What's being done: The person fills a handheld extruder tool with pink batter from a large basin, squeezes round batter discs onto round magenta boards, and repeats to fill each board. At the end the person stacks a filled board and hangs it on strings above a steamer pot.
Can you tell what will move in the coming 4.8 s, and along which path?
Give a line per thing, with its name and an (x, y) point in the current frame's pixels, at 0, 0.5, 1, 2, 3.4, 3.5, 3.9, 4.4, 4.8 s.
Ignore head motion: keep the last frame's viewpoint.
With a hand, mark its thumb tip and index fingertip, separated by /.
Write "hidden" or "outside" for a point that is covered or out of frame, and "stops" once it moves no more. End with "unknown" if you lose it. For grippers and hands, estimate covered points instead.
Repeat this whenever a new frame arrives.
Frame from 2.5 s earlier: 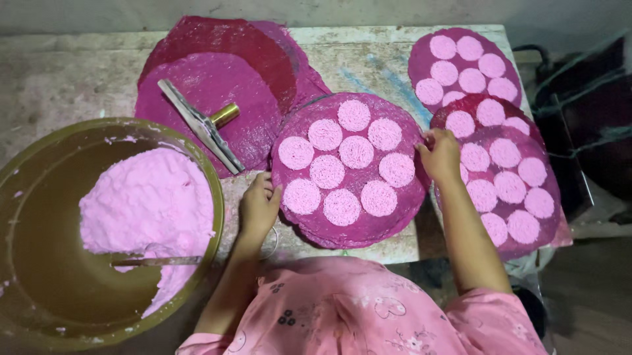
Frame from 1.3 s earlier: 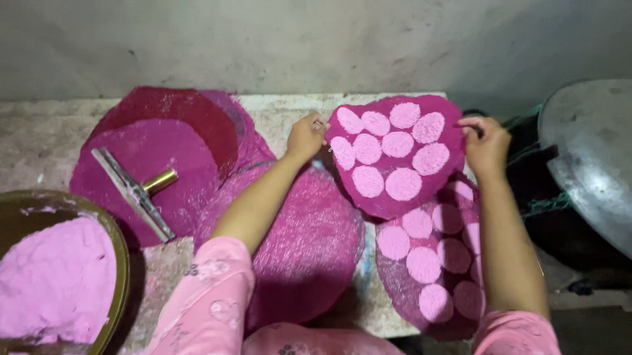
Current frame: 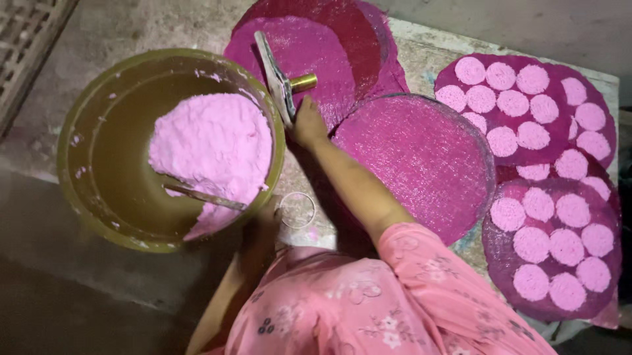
metal extruder press with brass barrel: (280, 83) (351, 65) (326, 217) (196, 196) (116, 176) (105, 166) (188, 158) (159, 153) (151, 139)
white ring mold: (297, 209) (345, 204) (372, 186) stops
long thin batter spatula: (202, 195) (202, 195) (202, 195) hidden (201, 201) (182, 195) (185, 147) (175, 146) (162, 133)
left hand: (282, 207)/(275, 193) (327, 201)/(320, 198) (351, 221)/(358, 174) (154, 223)/(178, 220) (122, 174)/(106, 164) (113, 161)/(62, 141) (186, 169)/(165, 129) (159, 164)/(124, 117) (156, 146)/(146, 124)
right hand: (277, 118)/(305, 89) (370, 105)/(355, 90) (382, 261)/(395, 230) (268, 130)/(251, 126) (233, 204)/(209, 200) (217, 192)/(194, 186) (231, 149)/(219, 139) (239, 137)/(239, 132) (211, 147)/(190, 135)

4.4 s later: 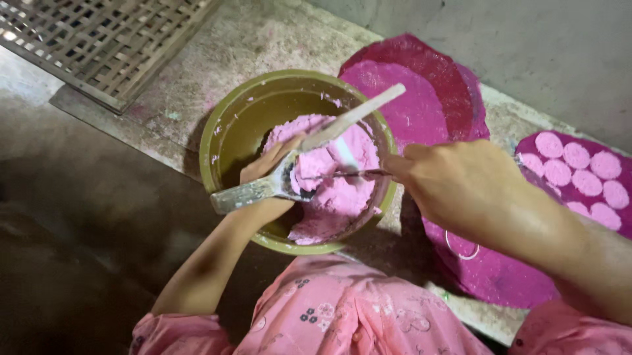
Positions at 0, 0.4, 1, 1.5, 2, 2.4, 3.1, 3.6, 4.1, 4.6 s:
metal extruder press with brass barrel: (296, 170) (281, 154) (282, 141) (310, 164) (290, 167) (285, 161) (287, 154) (266, 136) (250, 106) (470, 225)
long thin batter spatula: (360, 175) (365, 163) (357, 154) (352, 159) (344, 169) (347, 168) (334, 162) (322, 187) (324, 204) (322, 211)
left hand: (308, 181)/(298, 137) (299, 164)/(292, 143) (299, 150)/(287, 121) (313, 168)/(302, 124) (312, 182)/(300, 138) (300, 172)/(290, 132) (291, 157)/(289, 120) (277, 145)/(260, 107) (264, 123)/(250, 108) (445, 259)/(452, 240)
right hand: (417, 179)/(407, 173) (393, 182)/(372, 168) (370, 173)/(361, 152) (369, 175)/(365, 174) (391, 173)/(380, 161) (401, 177)/(385, 166) (366, 179)/(345, 161) (339, 205)/(323, 177) (337, 215)/(324, 203) (586, 206)/(545, 152)

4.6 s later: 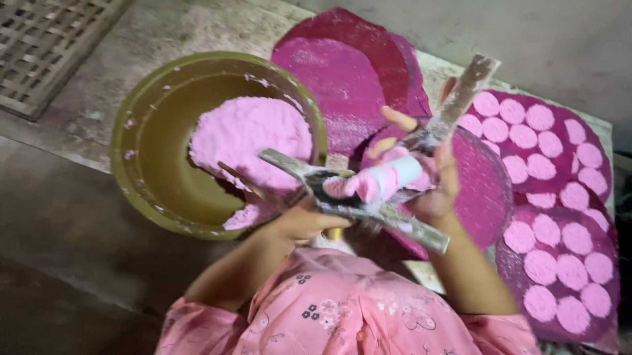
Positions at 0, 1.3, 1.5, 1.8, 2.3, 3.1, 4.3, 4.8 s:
metal extruder press with brass barrel: (370, 182) (462, 202) (446, 187) (429, 191) (432, 182) (438, 182) (537, 226) (543, 234)
white ring mold: (398, 205) (398, 205) (398, 205) (398, 205) (398, 205) (398, 205) (407, 170) (412, 187)
left hand: (357, 220)/(363, 201) (396, 143)/(416, 132) (377, 134)/(392, 129) (366, 139)/(378, 137) (377, 121)/(387, 125) (378, 120)/(395, 126) (402, 181)/(392, 130) (394, 199)/(397, 194)
right hand: (453, 146)/(427, 101) (506, 215)/(469, 241) (486, 206)/(460, 236) (465, 208)/(453, 250) (458, 205)/(451, 225) (462, 203)/(457, 229) (542, 275)/(506, 245) (551, 284)/(513, 256)

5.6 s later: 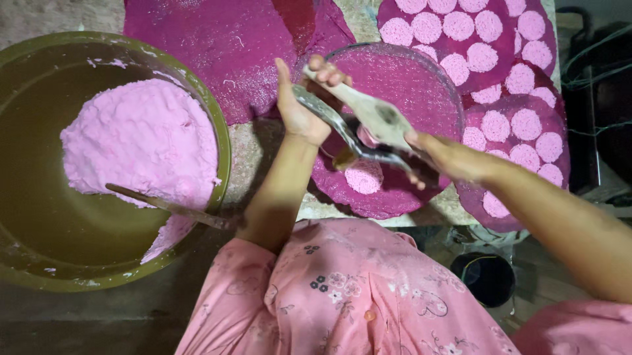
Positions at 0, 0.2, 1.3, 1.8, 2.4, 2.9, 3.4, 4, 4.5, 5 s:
metal extruder press with brass barrel: (375, 123) (349, 114) (354, 101) (341, 103) (446, 120) (462, 124) (334, 264) (108, 237) (23, 200) (14, 232)
white ring mold: (338, 136) (337, 139) (337, 139) (337, 139) (336, 137) (360, 90) (357, 78) stops
long thin batter spatula: (168, 205) (168, 205) (168, 205) (168, 205) (168, 205) (168, 205) (168, 205) (168, 205) (169, 192) (188, 181)
left hand: (270, 61)/(313, 70) (248, 62)/(279, 77) (269, 50)/(292, 67) (256, 49)/(287, 55) (340, 160)/(326, 105) (375, 130)/(353, 49) (351, 276)/(354, 257) (90, 236)/(113, 219) (61, 213)/(59, 201) (47, 209)/outside
right hand: (411, 133)/(408, 173) (381, 121)/(393, 156) (383, 109)/(393, 125) (371, 115)/(374, 130) (467, 161)/(433, 164) (467, 173)/(440, 172) (395, 269)/(408, 212) (303, 261)/(316, 217) (170, 203)/(172, 174) (202, 176)/(192, 171)

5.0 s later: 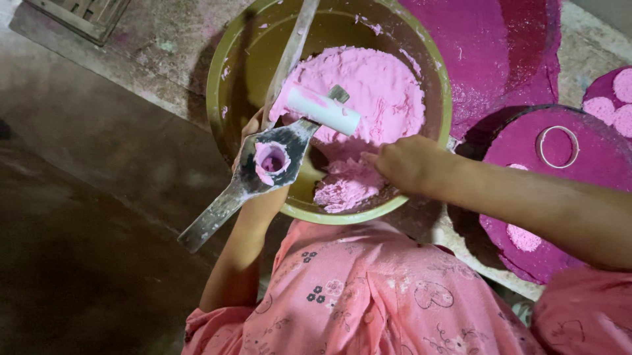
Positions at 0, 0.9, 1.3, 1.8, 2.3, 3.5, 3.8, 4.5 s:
metal extruder press with brass barrel: (275, 148) (324, 156) (335, 148) (298, 93) (320, 110) (323, 134) (323, 127) (248, 69)
long thin batter spatula: (367, 163) (405, 169) (404, 160) (368, 171) (402, 147) (394, 146) (389, 148) (362, 132)
left hand: (301, 141)/(280, 113) (337, 158)/(323, 110) (349, 146)/(352, 114) (327, 104)/(306, 55) (325, 99)/(303, 51) (326, 134)/(322, 86) (332, 130)/(321, 88) (283, 103)/(284, 90)
right hand: (389, 166)/(376, 156) (451, 182)/(427, 168) (419, 187)/(416, 172) (402, 189)/(386, 164) (432, 167)/(414, 154) (444, 175)/(425, 148) (423, 174)/(410, 154) (388, 151)/(380, 109)

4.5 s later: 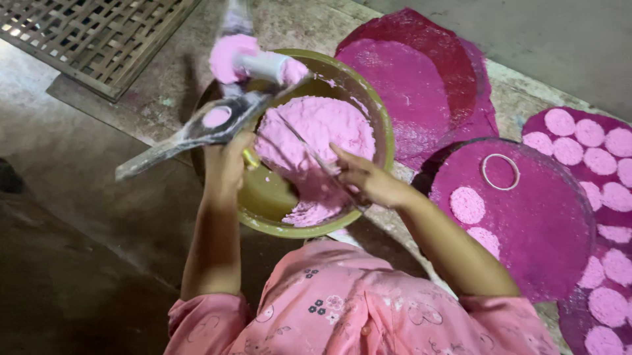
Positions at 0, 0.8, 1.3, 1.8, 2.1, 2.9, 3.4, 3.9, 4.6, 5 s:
metal extruder press with brass barrel: (222, 110) (479, 280) (553, 262) (630, 300) (619, 281) (523, 244) (491, 197) (504, 199) (497, 195) (490, 190)
white ring mold: (501, 172) (501, 172) (505, 177) (478, 187) (464, 192) (501, 202) stops
long thin batter spatula: (321, 161) (306, 152) stops
round magenta board with dark rim: (513, 219) (513, 219) (513, 219) (510, 224) (519, 207) stops
left hand: (251, 136)/(252, 127) (466, 293)/(472, 269) (507, 202)/(516, 172) (441, 208)/(434, 182) (444, 224)/(455, 207) (480, 163)/(523, 150) (432, 132)/(444, 133) (449, 132)/(461, 137) (446, 128)/(456, 132) (441, 116)/(468, 119)
right hand: (339, 172)/(331, 140) (513, 307)/(544, 281) (560, 341)/(525, 286) outside/(574, 309) (588, 338)/(571, 290) (574, 274)/(504, 283) (527, 225)/(514, 263) (534, 222)/(526, 245) (529, 217)/(517, 235) (522, 219)/(504, 215)

